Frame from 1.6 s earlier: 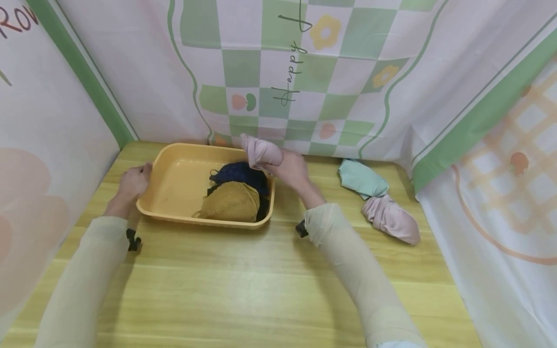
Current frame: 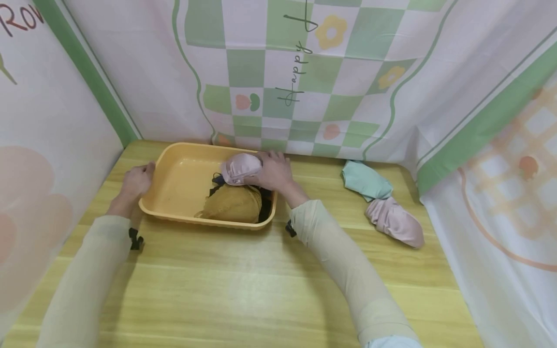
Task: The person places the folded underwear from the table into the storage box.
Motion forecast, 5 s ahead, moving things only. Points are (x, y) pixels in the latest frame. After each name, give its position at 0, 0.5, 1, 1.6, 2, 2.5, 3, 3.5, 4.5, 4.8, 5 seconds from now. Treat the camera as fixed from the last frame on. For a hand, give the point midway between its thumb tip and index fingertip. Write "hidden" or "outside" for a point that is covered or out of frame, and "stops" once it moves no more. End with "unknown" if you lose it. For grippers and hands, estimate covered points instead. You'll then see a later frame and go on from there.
right hand: (260, 167) (261, 168) (269, 165) (280, 165) (285, 165) (291, 164) (295, 165) (302, 167) (321, 171) (326, 171) (329, 172)

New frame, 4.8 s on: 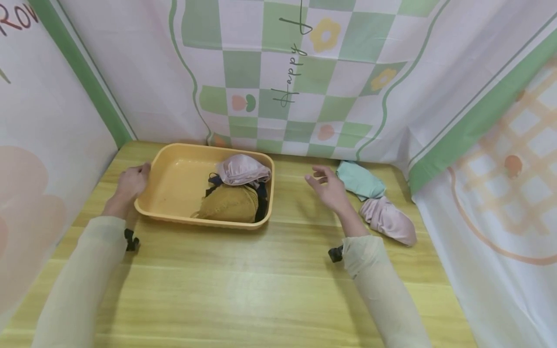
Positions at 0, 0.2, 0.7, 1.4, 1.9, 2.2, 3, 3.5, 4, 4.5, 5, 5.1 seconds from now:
right hand: (321, 171) (324, 171) (332, 174) (347, 178) (360, 182) (366, 183) (383, 187) (393, 191) (401, 194) (407, 197) (407, 210) (406, 212)

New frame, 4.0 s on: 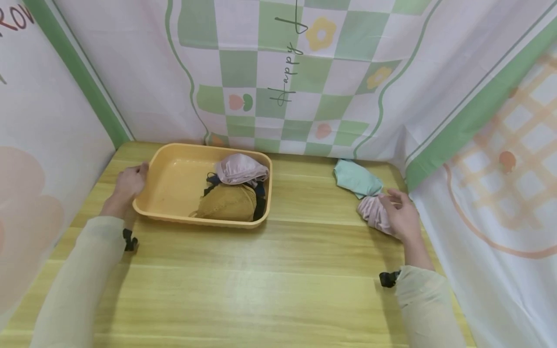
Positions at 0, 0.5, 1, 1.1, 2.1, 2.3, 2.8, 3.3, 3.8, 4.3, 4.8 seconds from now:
folded ruched pink bra: (378, 214) (378, 214) (382, 213) (382, 213) (382, 211) (383, 210) (382, 201) (377, 195) (365, 190) (353, 185) (342, 181)
right hand: (398, 191) (403, 194) (404, 207) (403, 209) (402, 221) (401, 221) (395, 218) (390, 213) (379, 206) (366, 200) (355, 196)

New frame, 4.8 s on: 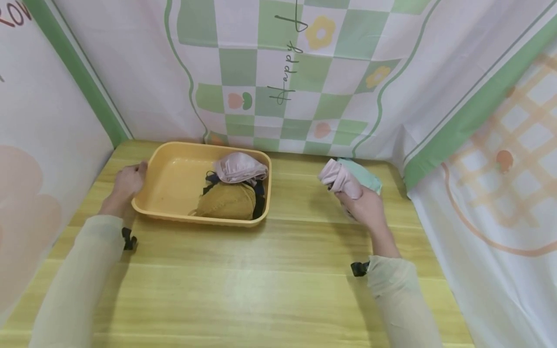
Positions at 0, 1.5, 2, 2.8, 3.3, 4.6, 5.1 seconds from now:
folded ruched pink bra: (341, 180) (312, 172) (297, 170) (278, 169) (259, 172) (226, 188) (226, 196)
right hand: (354, 195) (326, 187) (312, 184) (293, 183) (278, 187) (248, 189) (245, 193)

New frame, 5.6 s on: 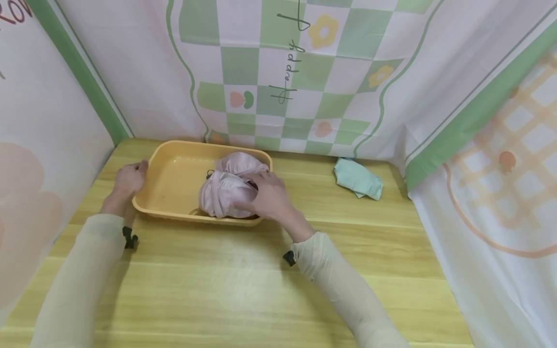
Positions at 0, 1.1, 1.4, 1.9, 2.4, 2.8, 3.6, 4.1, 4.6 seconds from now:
right hand: (249, 190) (281, 170) (288, 166) (301, 165) (310, 164) (320, 164) (342, 162) (351, 161) (360, 163)

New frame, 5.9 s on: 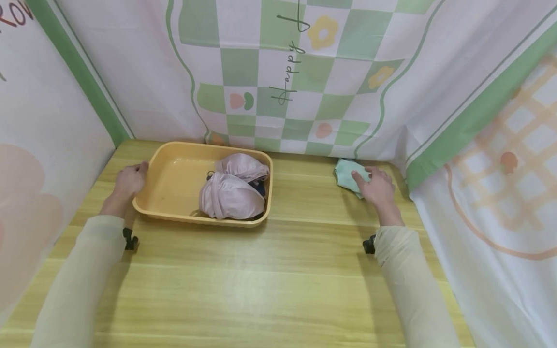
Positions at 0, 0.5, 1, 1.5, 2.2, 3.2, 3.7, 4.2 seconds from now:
folded mint green underwear: (352, 176) (352, 176) (353, 177) (352, 175) (351, 174) (347, 176) (340, 170) (335, 167)
right hand: (372, 169) (374, 169) (374, 170) (372, 173) (369, 182) (363, 185) (354, 178) (350, 176)

